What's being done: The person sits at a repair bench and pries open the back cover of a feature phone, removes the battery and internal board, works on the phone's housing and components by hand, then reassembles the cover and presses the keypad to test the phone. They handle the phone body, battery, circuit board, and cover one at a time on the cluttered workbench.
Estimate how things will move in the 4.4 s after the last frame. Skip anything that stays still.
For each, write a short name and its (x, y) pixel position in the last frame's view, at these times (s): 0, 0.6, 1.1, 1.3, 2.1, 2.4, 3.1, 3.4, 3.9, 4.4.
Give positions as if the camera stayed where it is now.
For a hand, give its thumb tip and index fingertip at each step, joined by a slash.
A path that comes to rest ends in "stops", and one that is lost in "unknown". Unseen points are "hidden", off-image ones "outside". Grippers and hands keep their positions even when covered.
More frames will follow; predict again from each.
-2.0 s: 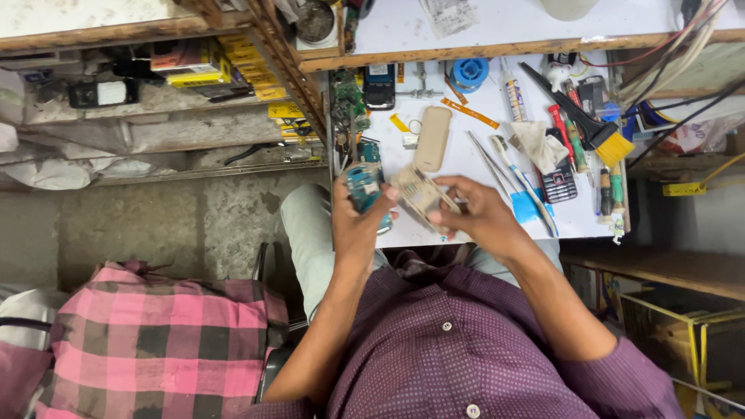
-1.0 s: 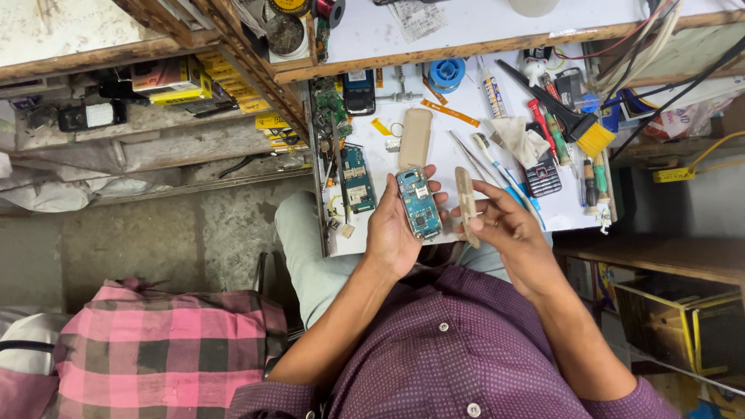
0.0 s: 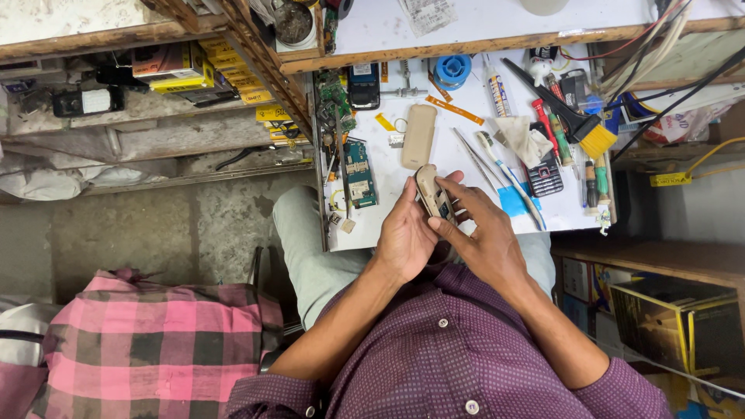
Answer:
phone body with teal circuit board: (428, 200) (431, 203) (438, 207) (439, 224) (453, 237) (448, 241) (444, 235) (439, 234) (452, 222) (441, 217)
beige phone housing frame with cutouts: (434, 196) (433, 197) (439, 203) (440, 219) (453, 234) (448, 238) (444, 232) (439, 232) (452, 220) (441, 215)
left hand: (405, 179)/(441, 169) (407, 184)/(441, 168) (420, 195)/(427, 174) (423, 228)/(425, 209) (445, 239)/(444, 225) (445, 244)/(442, 231) (416, 236)/(410, 227) (412, 236)/(406, 227) (430, 228)/(431, 216) (429, 232)/(430, 210)
right hand: (431, 222)/(440, 179) (433, 227)/(438, 186) (459, 215)/(455, 197) (468, 237)/(465, 214) (460, 239)/(459, 227) (458, 249)/(457, 232) (475, 240)/(471, 218) (470, 238)/(468, 222) (481, 219)/(477, 202) (468, 213)/(460, 191)

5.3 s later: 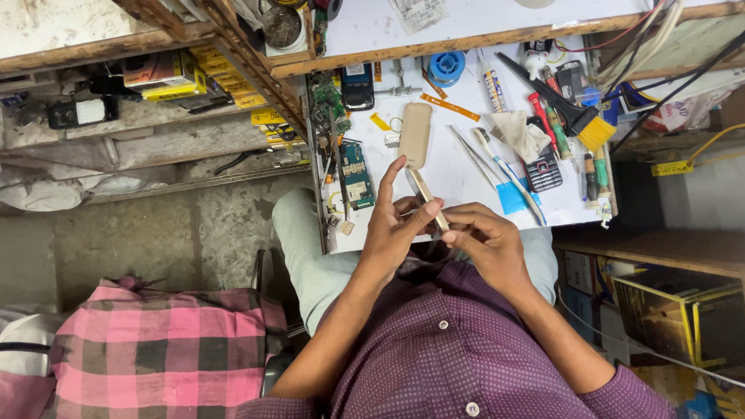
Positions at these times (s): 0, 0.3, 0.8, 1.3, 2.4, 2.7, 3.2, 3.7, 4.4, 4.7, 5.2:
phone body with teal circuit board: (425, 199) (421, 200) (425, 208) (422, 208) (418, 212) (417, 213) (410, 210) (359, 184) (421, 207) (415, 214) (416, 211)
beige phone housing frame with cutouts: (428, 198) (424, 199) (427, 207) (424, 207) (420, 210) (419, 210) (411, 207) (360, 180) (423, 203) (418, 208) (433, 198)
left hand: (433, 204)/(404, 159) (430, 204)/(405, 162) (436, 213)/(412, 167) (432, 235)/(406, 171) (425, 223)/(403, 179) (422, 221)/(402, 178) (416, 213)/(396, 178) (367, 189)/(329, 150) (433, 218)/(408, 168) (423, 227)/(402, 175) (417, 219)/(399, 170)
right hand: (447, 233)/(441, 216) (448, 234)/(441, 216) (447, 247)/(448, 214) (440, 247)/(451, 222) (440, 250)/(443, 228) (440, 251)/(442, 228) (440, 246)/(435, 228) (451, 224)/(446, 202) (443, 236)/(441, 219) (439, 240)/(437, 226) (455, 224)/(452, 210)

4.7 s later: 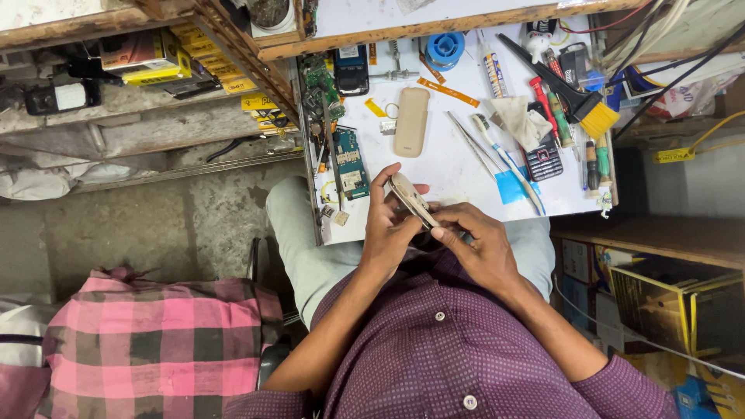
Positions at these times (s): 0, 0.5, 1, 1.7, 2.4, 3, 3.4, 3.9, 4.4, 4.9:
phone body with teal circuit board: (411, 205) (413, 202) (402, 196) (397, 196) (405, 190) (418, 188) stops
beige phone housing frame with cutouts: (414, 200) (429, 189) (448, 180) stops
crumpled off-white cloth: (520, 121) (520, 121) (520, 121) (517, 101) (518, 116) stops
left hand: (420, 218)/(398, 165) (413, 210)/(395, 159) (404, 206)/(389, 158) (399, 204)/(385, 156) (404, 194)/(404, 162) (439, 190)/(422, 155) (438, 187)/(424, 156) (436, 197)/(421, 154) stops
right hand: (436, 231)/(433, 216) (452, 215)/(449, 201) (481, 191)/(470, 185) (510, 125)/(501, 113) (493, 138)/(499, 131) (452, 212)/(448, 179) (462, 201)/(452, 189) (456, 210)/(455, 184) (457, 216)/(456, 187) (453, 219)/(457, 187)

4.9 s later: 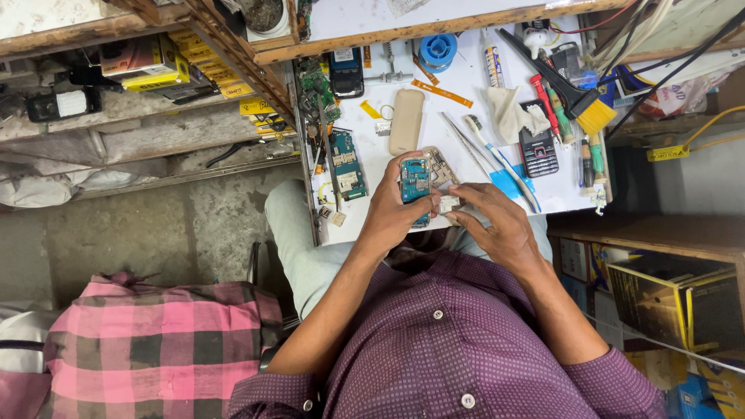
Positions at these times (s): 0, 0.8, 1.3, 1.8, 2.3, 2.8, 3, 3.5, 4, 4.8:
phone body with teal circuit board: (416, 191) (426, 182) (437, 184) (441, 186) (442, 185) stops
left hand: (438, 198)/(423, 155) (423, 200)/(424, 164) (428, 213)/(429, 162) (432, 215)/(433, 159) (434, 213)/(429, 157) (436, 212)/(429, 155) (438, 209)/(429, 154) (436, 211)/(429, 154) (439, 211)/(428, 155) (437, 200)/(431, 156)

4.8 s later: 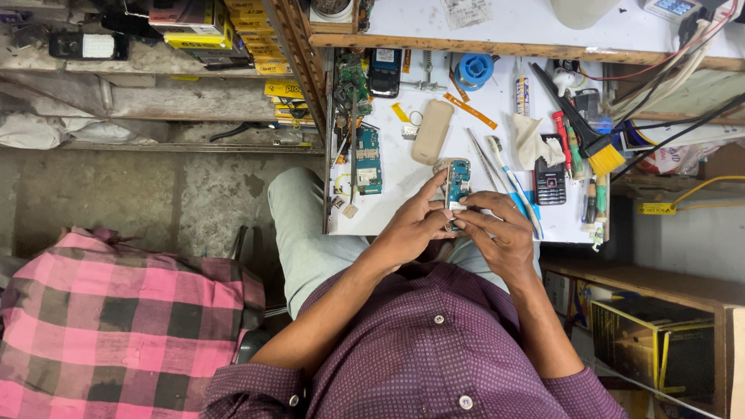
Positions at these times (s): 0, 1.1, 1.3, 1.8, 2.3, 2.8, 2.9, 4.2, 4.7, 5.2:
phone body with teal circuit board: (458, 194) (456, 191) (454, 193) (458, 197) (455, 200) (442, 190) stops
small folded white paper piece: (456, 207) (453, 204) (451, 208) (456, 213) (451, 217) (443, 205) (442, 203) stops
left hand: (448, 212)/(446, 170) (445, 212)/(443, 165) (442, 214)/(441, 167) (447, 218)/(443, 172) (444, 217)/(444, 180) (439, 196)/(438, 177) (439, 195)/(435, 172) (435, 217)/(432, 198) (437, 214)/(430, 195) (438, 210)/(431, 188)
right hand: (459, 223)/(457, 209) (456, 220)/(455, 208) (458, 223)/(452, 210) (472, 211)/(473, 189) (462, 212)/(461, 201) (457, 215)/(461, 186) (456, 216)/(459, 186) (448, 220)/(451, 190) stops

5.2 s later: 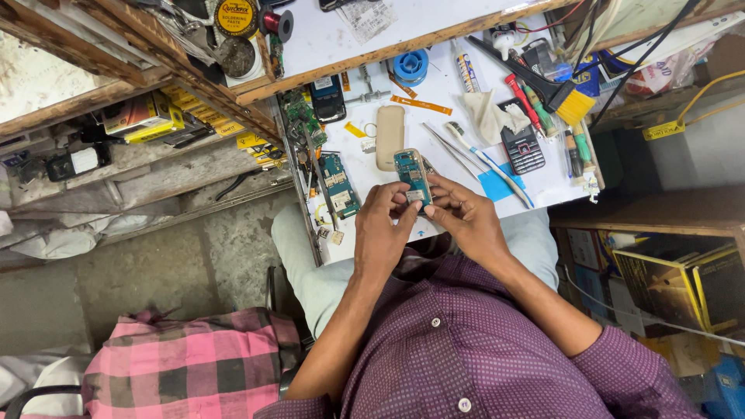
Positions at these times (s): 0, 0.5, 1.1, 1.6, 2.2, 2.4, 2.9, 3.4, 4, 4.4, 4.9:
phone body with teal circuit board: (413, 182) (404, 190) (408, 190) (406, 188) (412, 195) (405, 191) (397, 184) (392, 187) (397, 195) (402, 193) (406, 193)
small folded white paper piece: (414, 197) (410, 204) (416, 205) (417, 209) (425, 201) (422, 199) (431, 187) (428, 194) stops
left hand: (418, 204)/(406, 184) (397, 188)/(404, 187) (401, 192)/(405, 195) (401, 190)/(400, 182) (416, 200)/(417, 197) (412, 196)/(414, 193) (400, 192)/(400, 182) (393, 196)/(351, 167) (399, 196)/(379, 172) (402, 194)/(390, 170) (405, 192)/(395, 171)
right hand: (428, 211)/(428, 176) (426, 210)/(421, 182) (415, 221)/(419, 191) (424, 210)/(427, 200) (431, 198)/(429, 189) (423, 212)/(424, 190) (436, 201)/(436, 181) (432, 210)/(432, 193) (433, 214)/(429, 197) (433, 208)/(428, 190) (432, 206)/(428, 190)

